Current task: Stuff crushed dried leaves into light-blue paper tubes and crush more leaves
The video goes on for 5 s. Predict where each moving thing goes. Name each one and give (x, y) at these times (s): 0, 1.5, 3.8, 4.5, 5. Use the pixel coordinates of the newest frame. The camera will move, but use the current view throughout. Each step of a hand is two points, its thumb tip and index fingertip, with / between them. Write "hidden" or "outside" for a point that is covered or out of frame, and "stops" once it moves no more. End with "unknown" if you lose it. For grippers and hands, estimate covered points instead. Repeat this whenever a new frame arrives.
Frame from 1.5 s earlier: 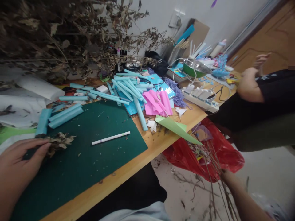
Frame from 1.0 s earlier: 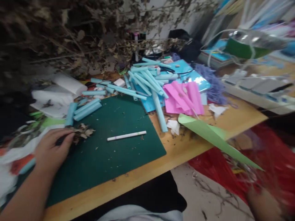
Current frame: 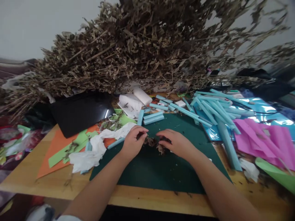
left hand: (145, 134)/(147, 132) (149, 138)/(150, 137) (169, 117)/(160, 103) (166, 129)/(172, 111) (147, 132)/(149, 118)

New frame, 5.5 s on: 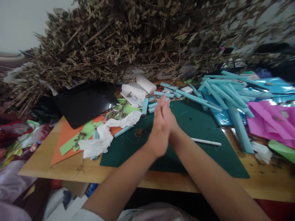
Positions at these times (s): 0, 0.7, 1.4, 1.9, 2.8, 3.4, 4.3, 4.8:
clump of dried leaves: hidden (161, 120) (163, 123) (165, 125) (168, 123) (164, 124) (163, 127) (163, 127)
left hand: (159, 110)/(160, 101) (140, 109)/(154, 93) (162, 122)/(165, 118) (157, 118)/(158, 118) (163, 120)/(162, 119) (158, 121)/(161, 116) (125, 130)/(130, 129) (137, 145)/(139, 144)
right hand: (167, 101)/(160, 96) (193, 110)/(175, 102) (196, 107)/(179, 99) (162, 117)/(161, 116) (164, 119)/(165, 117) (168, 119)/(164, 117) (159, 141)/(152, 141) (150, 153)/(150, 154)

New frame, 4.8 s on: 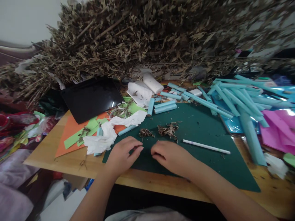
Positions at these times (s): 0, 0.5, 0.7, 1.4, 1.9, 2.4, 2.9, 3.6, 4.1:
clump of dried leaves: (168, 130) (167, 131) (170, 133) (174, 124) (171, 130) (190, 121) (183, 123) hidden hidden
left hand: (140, 146)/(143, 145) (160, 134)/(159, 125) (166, 133)/(165, 129) (172, 115)/(170, 121) (165, 120)/(161, 118) (177, 133)/(171, 136) (172, 110)/(173, 102) (210, 112)/(210, 91) (229, 108)/(216, 86)
right hand: (153, 155)/(153, 156) (172, 132)/(171, 129) (174, 130)/(172, 132) (179, 118)/(175, 119) (174, 130)/(171, 128) (189, 116)/(185, 117) (186, 124)/(178, 119) (223, 119)/(199, 103) (251, 128)/(224, 98)

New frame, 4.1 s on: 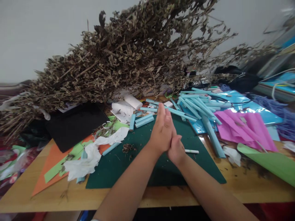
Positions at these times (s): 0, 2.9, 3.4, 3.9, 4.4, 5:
left hand: (170, 120)/(165, 104) (150, 157)/(152, 114) (155, 140)/(158, 104) unknown
right hand: (182, 132)/(169, 112) (174, 134)/(168, 112) (180, 138)/(171, 110) unknown

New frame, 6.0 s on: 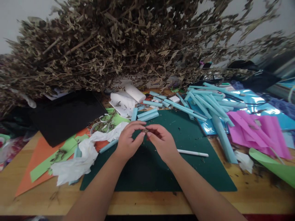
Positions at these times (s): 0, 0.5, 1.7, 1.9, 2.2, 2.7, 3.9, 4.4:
clump of dried leaves: (146, 131) (147, 133) (148, 132) (148, 130) (147, 132) (145, 136) (151, 138) hidden
left hand: (142, 132)/(145, 129) (145, 133)/(145, 129) (141, 134)/(146, 130) (147, 133)/(147, 128) (145, 131)/(146, 132) (137, 125)/(139, 132) (147, 139)/(153, 136) (155, 138)/(160, 127)
right hand: (147, 133)/(147, 129) (150, 134)/(149, 131) (153, 133)/(149, 130) (152, 129)/(150, 130) (149, 132)/(149, 134) (152, 128)/(155, 138) (160, 131)/(153, 124) (155, 114)/(146, 112)

